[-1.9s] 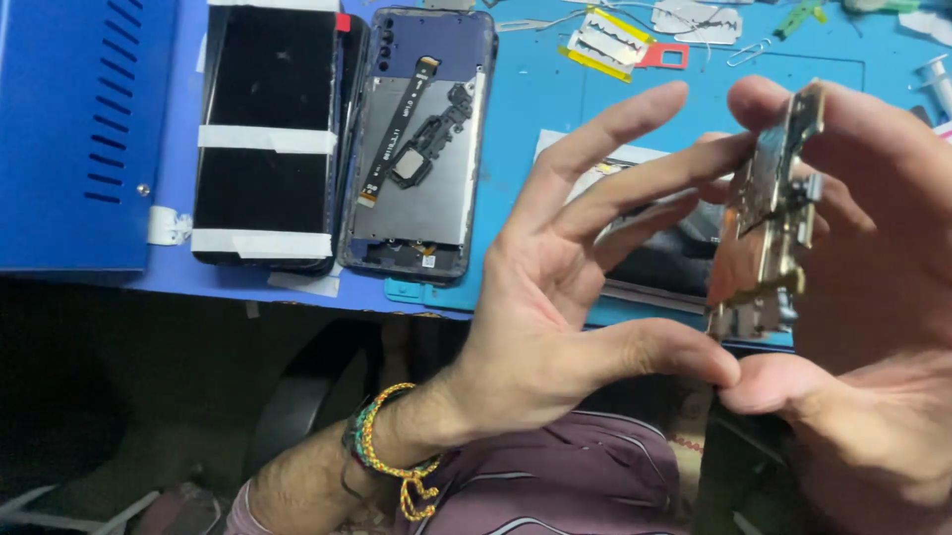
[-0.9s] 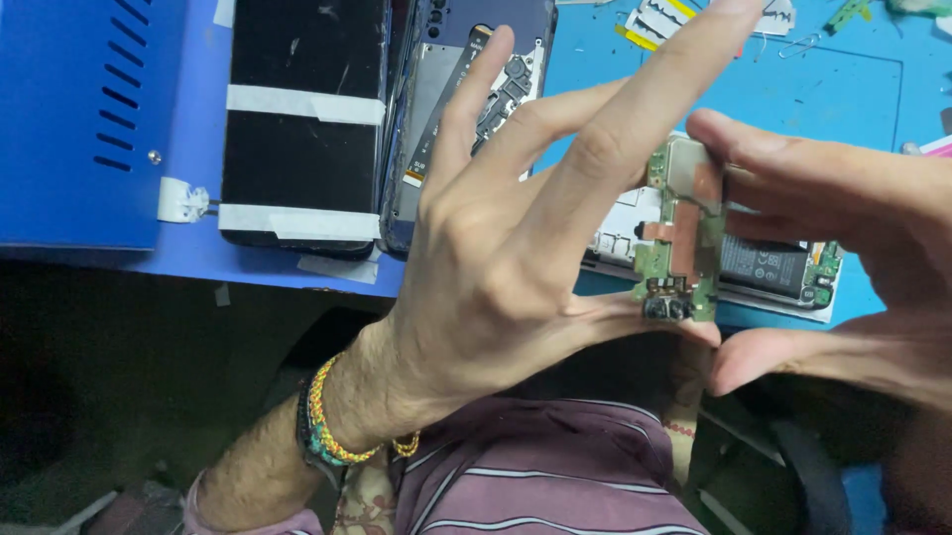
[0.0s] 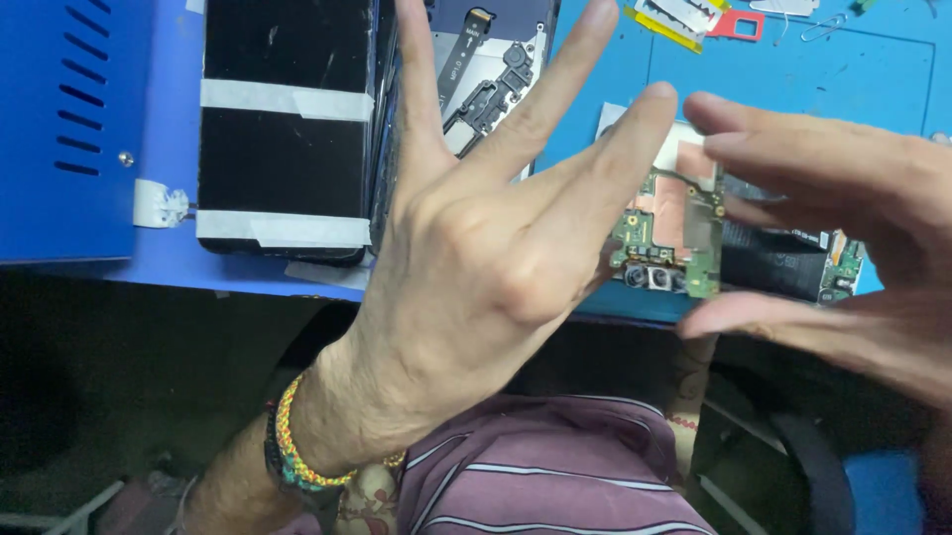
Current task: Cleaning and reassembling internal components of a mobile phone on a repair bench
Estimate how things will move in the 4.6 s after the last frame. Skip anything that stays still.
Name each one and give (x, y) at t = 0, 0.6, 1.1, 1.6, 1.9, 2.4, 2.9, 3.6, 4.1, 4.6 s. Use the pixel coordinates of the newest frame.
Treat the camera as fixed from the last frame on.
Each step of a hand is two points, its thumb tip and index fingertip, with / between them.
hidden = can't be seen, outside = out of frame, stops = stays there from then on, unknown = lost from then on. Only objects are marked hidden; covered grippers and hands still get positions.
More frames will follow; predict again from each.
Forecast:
green phone motherboard: (669, 213) (651, 203) (630, 208) (629, 210) (633, 206) (630, 209) (630, 208) (641, 211) stops
left hand: (640, 162)/(663, 92) (612, 273)/(641, 168) (587, 267)/(673, 76) (590, 258)/(663, 83) (585, 246)/(660, 94) (580, 247)/(653, 105) (560, 246)/(655, 98) (584, 245)/(655, 107) (585, 243)/(662, 115) (613, 164)/(692, 98)
right hand: (708, 341)/(733, 136) (653, 278)/(732, 120) (636, 277)/(690, 129) (643, 284)/(691, 132) (653, 290)/(702, 133) (689, 309)/(726, 142) (754, 324)/(737, 272) (695, 335)/(688, 247) (699, 333)/(697, 256) (701, 335)/(685, 282)

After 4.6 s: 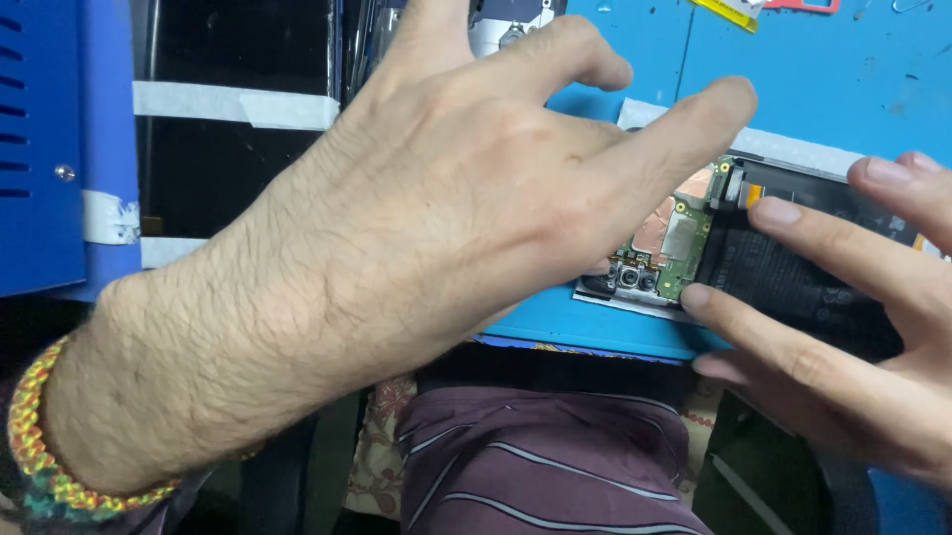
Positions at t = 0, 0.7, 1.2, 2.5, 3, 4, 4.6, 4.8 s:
left hand: (622, 162)/(728, 86) (592, 256)/(604, 149) (592, 256)/(589, 160) (561, 147)/(569, 161) (604, 185)/(609, 155) (599, 243)/(612, 141) (578, 232)/(603, 148) (596, 260)/(610, 140)
right hand: (720, 357)/(706, 297) (698, 357)/(695, 292) (696, 354)/(680, 298) (694, 353)/(672, 303) (691, 353)/(671, 304) (696, 350)/(684, 293) stops

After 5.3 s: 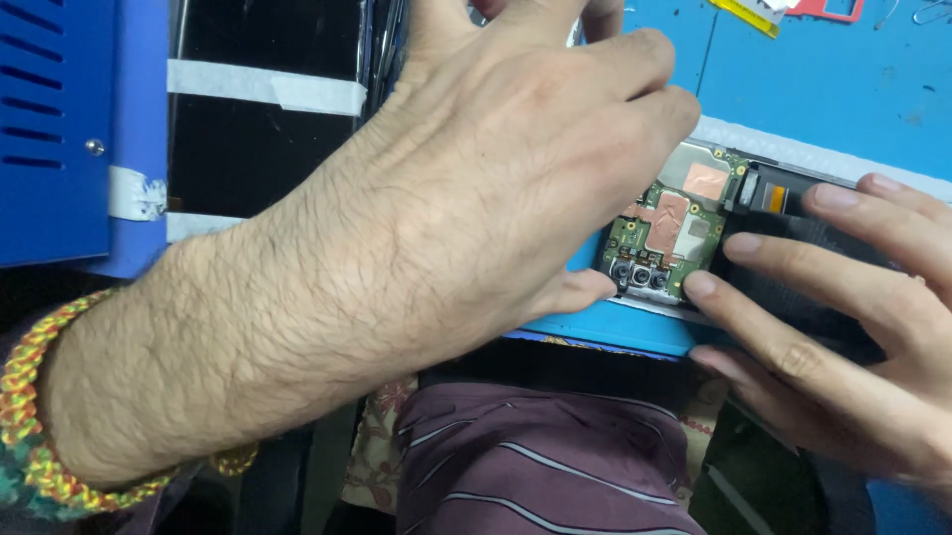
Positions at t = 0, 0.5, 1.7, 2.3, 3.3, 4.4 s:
left hand: (602, 285)/(632, 125) (607, 229)/(601, 164) (611, 148)/(576, 176) (612, 200)/(612, 157) (595, 294)/(591, 184) (632, 337)/(655, 290)
right hand: (710, 345)/(699, 281) (713, 345)/(697, 278) (684, 358)/(684, 249) (692, 357)/(682, 224) (685, 371)/(684, 231) (670, 356)/(684, 234)

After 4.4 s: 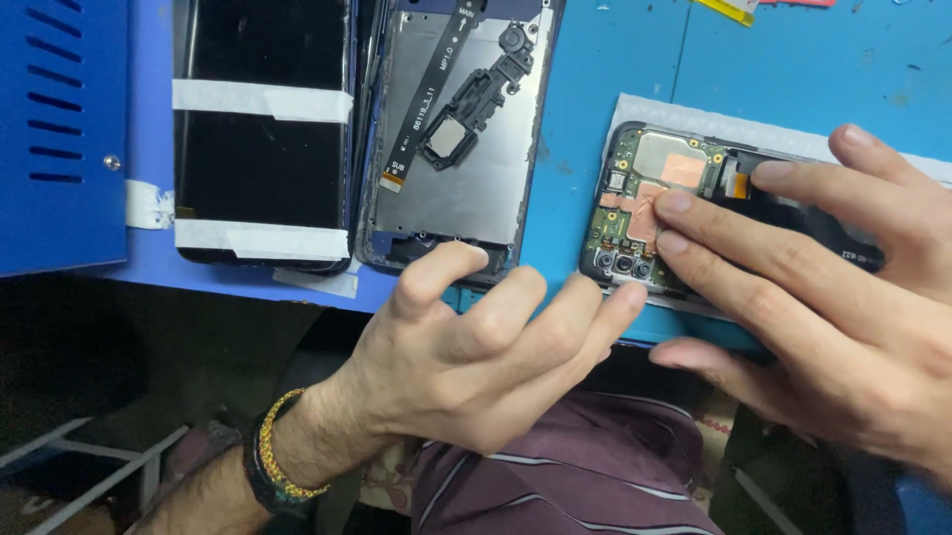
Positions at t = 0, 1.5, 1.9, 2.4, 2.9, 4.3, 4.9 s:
green phone motherboard: (652, 208) (647, 213) (646, 207) (645, 203) (642, 240) stops
black loudspeaker module: (476, 100) (476, 100) (476, 100) (476, 100) (476, 100) (476, 100) (447, 78)
left hand: (610, 333)/(633, 287) (592, 320)/(604, 280) (610, 407)/(600, 379) (580, 377)/(622, 360) (565, 354)/(616, 336) (556, 382)/(598, 360) (555, 384)/(571, 384)
right hand: (657, 352)/(666, 232) (657, 351)/(665, 237) (660, 349)/(661, 234) (673, 364)/(680, 234) (732, 384)/(736, 248) (791, 274)/(760, 193) (437, 190)/(408, 137)

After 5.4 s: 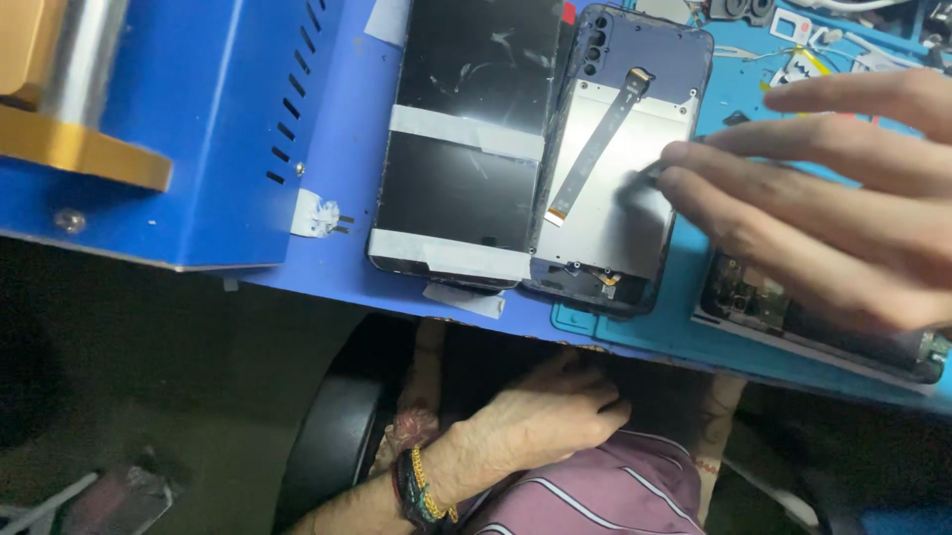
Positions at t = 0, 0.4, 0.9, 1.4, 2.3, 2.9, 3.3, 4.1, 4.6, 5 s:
black loudspeaker module: (687, 153) (782, 139) (737, 151) stops
black flex ribbon cable: (598, 146) (598, 146) (598, 146) (587, 189) (629, 176) (613, 169) (605, 160) (599, 153) (581, 149) (577, 151)
right hand: (725, 235)/(664, 183) (803, 159)/(792, 132) (780, 219)/(727, 168) (600, 211)/(647, 149) (634, 203)/(659, 148) (602, 231)/(666, 175) (734, 129)/(676, 64) (735, 137)/(714, 116) (855, 168)/(813, 143) (630, 156)/(583, 131)

